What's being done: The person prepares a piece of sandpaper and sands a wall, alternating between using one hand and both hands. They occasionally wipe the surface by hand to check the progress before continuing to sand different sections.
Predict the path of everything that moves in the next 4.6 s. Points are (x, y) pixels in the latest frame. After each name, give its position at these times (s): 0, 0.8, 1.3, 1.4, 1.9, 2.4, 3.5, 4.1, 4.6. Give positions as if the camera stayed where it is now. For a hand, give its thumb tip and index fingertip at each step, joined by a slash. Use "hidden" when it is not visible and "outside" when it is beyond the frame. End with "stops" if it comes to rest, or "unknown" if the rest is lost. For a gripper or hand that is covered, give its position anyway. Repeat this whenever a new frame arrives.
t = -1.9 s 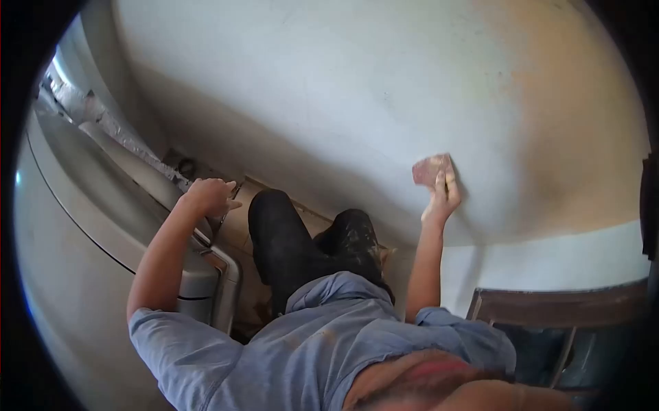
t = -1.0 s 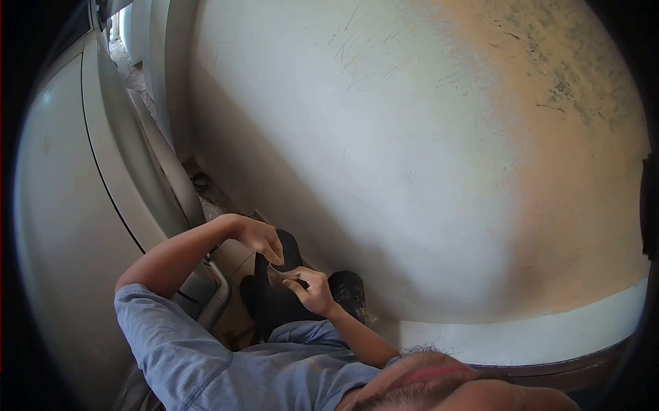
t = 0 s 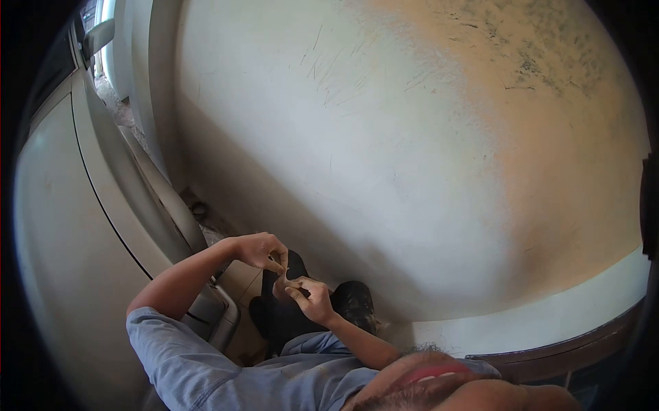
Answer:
folded piece of sandpaper: (282, 286) (392, 245) (578, 186) (609, 144) (594, 170) (594, 168) (628, 131) stops
left hand: (280, 272)/(281, 268) (280, 263)/(284, 243) (267, 236)/(270, 198) (286, 215)/(290, 177) (438, 7)/outside (450, 17)/outside (411, 39)/(416, 8) (164, 208)/(164, 179) (169, 210)/(170, 189)
right hand: (289, 288)/(290, 285) (399, 246)/(394, 244) (567, 182)/(575, 166) (603, 144)/(608, 130) (580, 159)/(587, 150) (580, 160)/(587, 151) (622, 123)/(625, 120) stops

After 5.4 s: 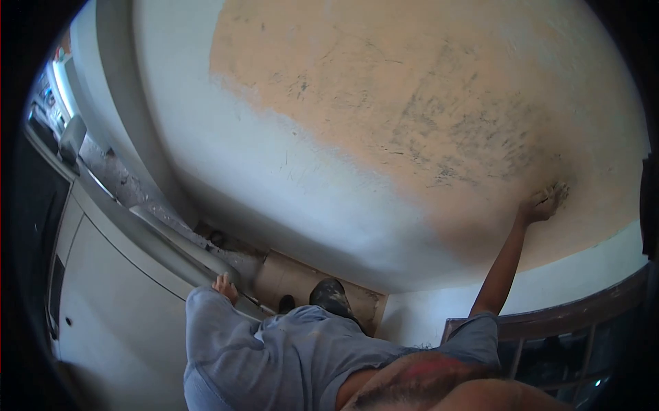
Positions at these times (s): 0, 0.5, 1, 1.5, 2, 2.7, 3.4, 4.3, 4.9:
folded piece of sandpaper: (554, 194) (557, 193) (555, 194) (555, 194) (551, 193) (551, 194) (551, 194) (539, 184) (548, 195)

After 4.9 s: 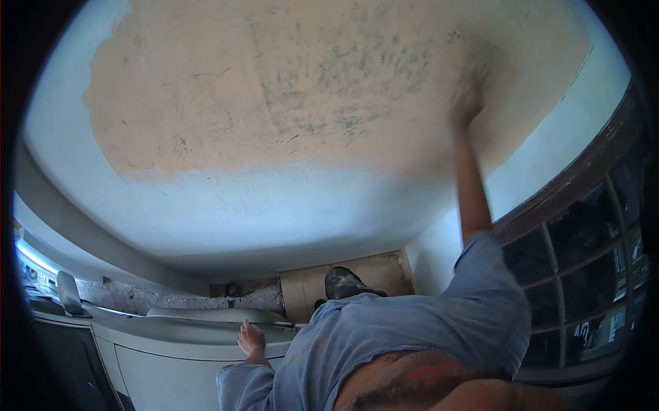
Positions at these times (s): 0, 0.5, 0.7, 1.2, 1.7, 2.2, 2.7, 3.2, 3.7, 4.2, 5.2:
folded piece of sandpaper: (475, 78) hidden hidden hidden hidden (166, 142) (141, 177) (133, 189) (181, 142) hidden hidden
right hand: (465, 80)/(471, 65) (397, 116)/(404, 95) outside (321, 39)/(319, 10) (231, 93)/(219, 76) (176, 143)/(159, 140) (151, 184)/(137, 181) (140, 186)/(127, 186) (186, 150)/(170, 139) (173, 89)/(156, 70) (262, 22)/outside

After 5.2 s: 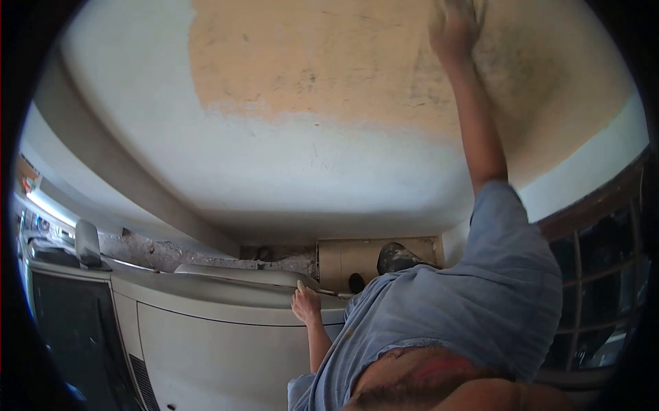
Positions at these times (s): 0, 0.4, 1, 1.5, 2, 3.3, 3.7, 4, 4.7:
folded piece of sandpaper: hidden (434, 118) (493, 120) hidden hidden (494, 252) (490, 237) (489, 251) (477, 285)
left hand: (308, 290)/(299, 283) (309, 288)/(299, 281) (372, 175)/(366, 152) (431, 72)/(423, 43) (425, 56)/(382, 34) (463, 8)/outside (564, 109)/(569, 105) unknown
right hand: (440, 1)/outside (428, 119)/(426, 104) (487, 124)/(487, 108) (512, 127)/(518, 116) (544, 99)/(550, 89) (504, 254)/(498, 253) (499, 243)/(493, 239) (498, 257)/(492, 254) (487, 290)/(481, 288)

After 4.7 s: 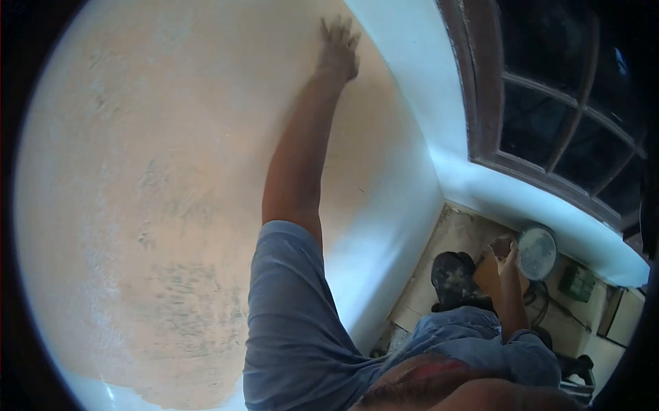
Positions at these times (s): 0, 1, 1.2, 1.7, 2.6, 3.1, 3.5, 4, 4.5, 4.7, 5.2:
folded piece of sandpaper: (501, 248) (453, 231) (442, 238) (365, 316) (254, 400) (224, 400) outside outside outside outside outside
left hand: (357, 55)/(356, 31) (397, 251)/(412, 238) (316, 298)/(355, 249) (344, 330)/(330, 302) (256, 397)/(250, 397) (236, 397)/(220, 401) outside outside outside outside outside
right hand: (514, 240)/(509, 240) (460, 220)/(455, 221) (452, 224)/(447, 224) (368, 304)/(359, 302) (232, 245)/(205, 210) (222, 244)/(198, 207) (222, 246)/(198, 204) (224, 235)/(201, 202) (224, 234)/(202, 204) (221, 242)/(200, 207) (223, 233)/(202, 199)

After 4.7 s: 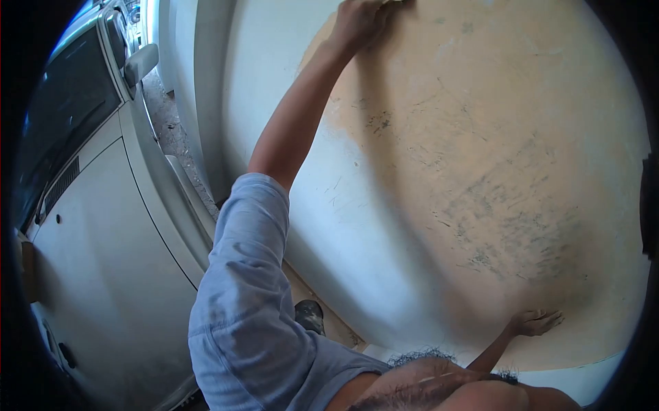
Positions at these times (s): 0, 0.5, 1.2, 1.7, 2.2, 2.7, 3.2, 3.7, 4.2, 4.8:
folded piece of sandpaper: (349, 91) (381, 33) (443, 100) (480, 155) (478, 207) (441, 239) (426, 244) (405, 211) (381, 168) (319, 101)
left hand: (379, 19)/(388, 0) (384, 53)/(386, 32) (447, 68)/(454, 46) (470, 170)/(480, 153) (471, 207)/(486, 194) (444, 236)/(458, 225) (429, 246)/(439, 233) (411, 204)/(419, 193) (383, 153)/(397, 145) (318, 97)/(327, 87)

